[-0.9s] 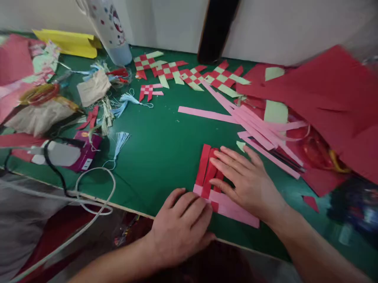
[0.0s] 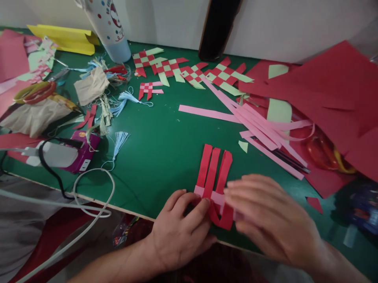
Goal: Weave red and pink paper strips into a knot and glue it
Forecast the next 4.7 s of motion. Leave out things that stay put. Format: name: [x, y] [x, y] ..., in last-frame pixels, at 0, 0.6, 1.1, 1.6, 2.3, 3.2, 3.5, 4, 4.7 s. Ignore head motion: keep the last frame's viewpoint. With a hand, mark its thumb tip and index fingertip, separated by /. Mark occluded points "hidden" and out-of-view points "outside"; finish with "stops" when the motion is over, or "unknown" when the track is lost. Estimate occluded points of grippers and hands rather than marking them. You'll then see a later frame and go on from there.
left hand: [214, 232]/[209, 216] [211, 227]/[211, 213] [210, 226]/[212, 213] [212, 227]/[214, 213] [211, 225]/[211, 212] [215, 232]/[211, 216] [218, 235]/[211, 215] stops
right hand: [230, 220]/[221, 200] [214, 170]/[212, 153] [223, 181]/[215, 174] [229, 219]/[220, 215] [238, 202]/[226, 192] [235, 205]/[231, 206] [247, 199]/[228, 192] [238, 197]/[223, 189] [218, 196]/[204, 189]

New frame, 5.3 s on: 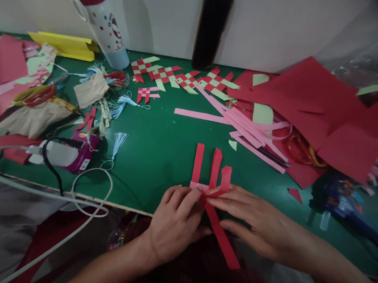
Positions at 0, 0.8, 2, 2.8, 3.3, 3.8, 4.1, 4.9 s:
red and pink woven paper strips: [208, 191] [209, 191] [208, 190] [207, 196] [204, 218] [224, 203] [229, 191] [225, 185]
left hand: [213, 227]/[206, 200] [213, 228]/[204, 201] [212, 228]/[204, 197] [206, 242]/[205, 199] [186, 229]/[202, 212] [223, 214]/[221, 202] [236, 209]/[228, 185] [231, 198]/[222, 181]
right hand: [223, 222]/[200, 201] [220, 175]/[207, 164] [240, 199]/[231, 192] [213, 231]/[211, 201] [225, 242]/[208, 231] [245, 212]/[229, 203] [254, 198]/[235, 187] [251, 196]/[234, 185]

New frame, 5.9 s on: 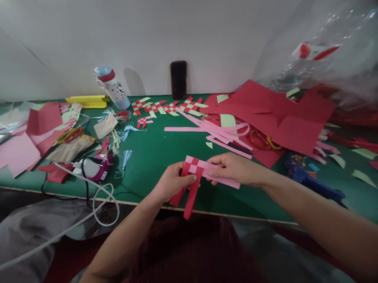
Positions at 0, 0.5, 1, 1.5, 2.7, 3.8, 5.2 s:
red and pink woven paper strips: [194, 171] [195, 173] [194, 172] [193, 170] [196, 137] [191, 182] [188, 178]
left hand: [200, 177]/[196, 171] [199, 180]/[197, 176] [192, 166]/[196, 175] [200, 178]/[195, 170] [184, 140]/[190, 139] [187, 204]/[192, 191] [191, 207]/[193, 193]
right hand: [206, 175]/[202, 174] [202, 177]/[202, 179] [199, 173]/[208, 181] [197, 171]/[201, 177] [206, 137]/[202, 138] [202, 195]/[201, 186] [196, 185]/[187, 179]

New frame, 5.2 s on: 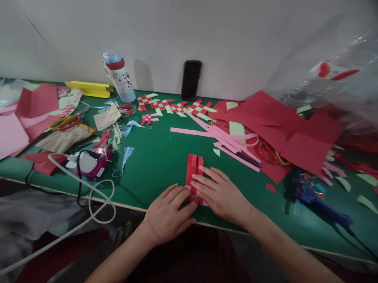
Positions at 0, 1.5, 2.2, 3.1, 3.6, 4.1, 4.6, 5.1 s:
red and pink woven paper strips: [193, 186] [199, 190] [199, 190] [198, 188] [197, 190] [192, 187] [197, 190] [199, 189]
left hand: [194, 218]/[198, 203] [204, 234]/[204, 204] [200, 226]/[204, 203] [201, 226]/[203, 203] [202, 230]/[201, 206] [199, 226]/[199, 205] [199, 226]/[199, 204] [205, 225]/[200, 193]
right hand: [200, 194]/[191, 186] [225, 213]/[217, 197] [209, 224]/[203, 203] [214, 208]/[205, 195] [210, 200]/[202, 190] [197, 192]/[188, 186] [209, 210]/[203, 192] [207, 216]/[202, 194]

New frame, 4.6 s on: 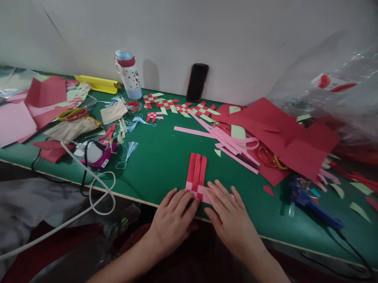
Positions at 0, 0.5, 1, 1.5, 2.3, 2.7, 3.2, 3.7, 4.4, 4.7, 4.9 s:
pink paper strip: hidden hidden hidden hidden hidden [233, 140] [222, 125] [210, 145] [208, 139] [208, 140] [215, 129]
left hand: [198, 221]/[199, 200] [204, 219]/[200, 190] [195, 216]/[201, 191] [193, 216]/[200, 190] [176, 174]/[178, 159] [177, 176]/[179, 162] [208, 141]/[223, 129] [209, 145]/[211, 147] [201, 137]/[202, 139] [202, 137]/[201, 141] [196, 133]/[196, 124]
right hand: [208, 206]/[203, 188] [205, 212]/[202, 191] [232, 205]/[225, 189] [241, 187]/[236, 179] [250, 166]/[243, 159] [241, 145]/[237, 144] [231, 135]/[229, 136] [219, 146]/[216, 147] [227, 143]/[224, 144] [228, 143]/[224, 144] [236, 138]/[232, 147]

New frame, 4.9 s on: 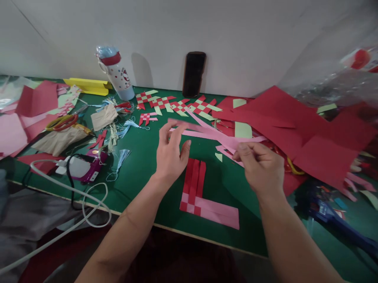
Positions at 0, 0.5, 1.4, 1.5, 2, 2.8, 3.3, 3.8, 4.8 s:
pink paper strip: [213, 133] [228, 137] [225, 139] [225, 139] [210, 158] [225, 162] [223, 150] stops
left hand: [188, 140]/[188, 130] [196, 185]/[198, 174] [199, 181]/[197, 174] [202, 166]/[201, 165] [198, 158]/[212, 152] [203, 153]/[204, 155] [218, 162]/[218, 161] [219, 163]/[221, 158] [219, 167]/[221, 156]
right hand: [238, 144]/[233, 153] [246, 140]/[240, 150] [239, 143]/[233, 153] [238, 144]/[231, 155] [210, 167]/[207, 163] [227, 183]/[223, 180] [224, 152]/[224, 154] [221, 153]/[220, 154] [219, 153]/[220, 156]

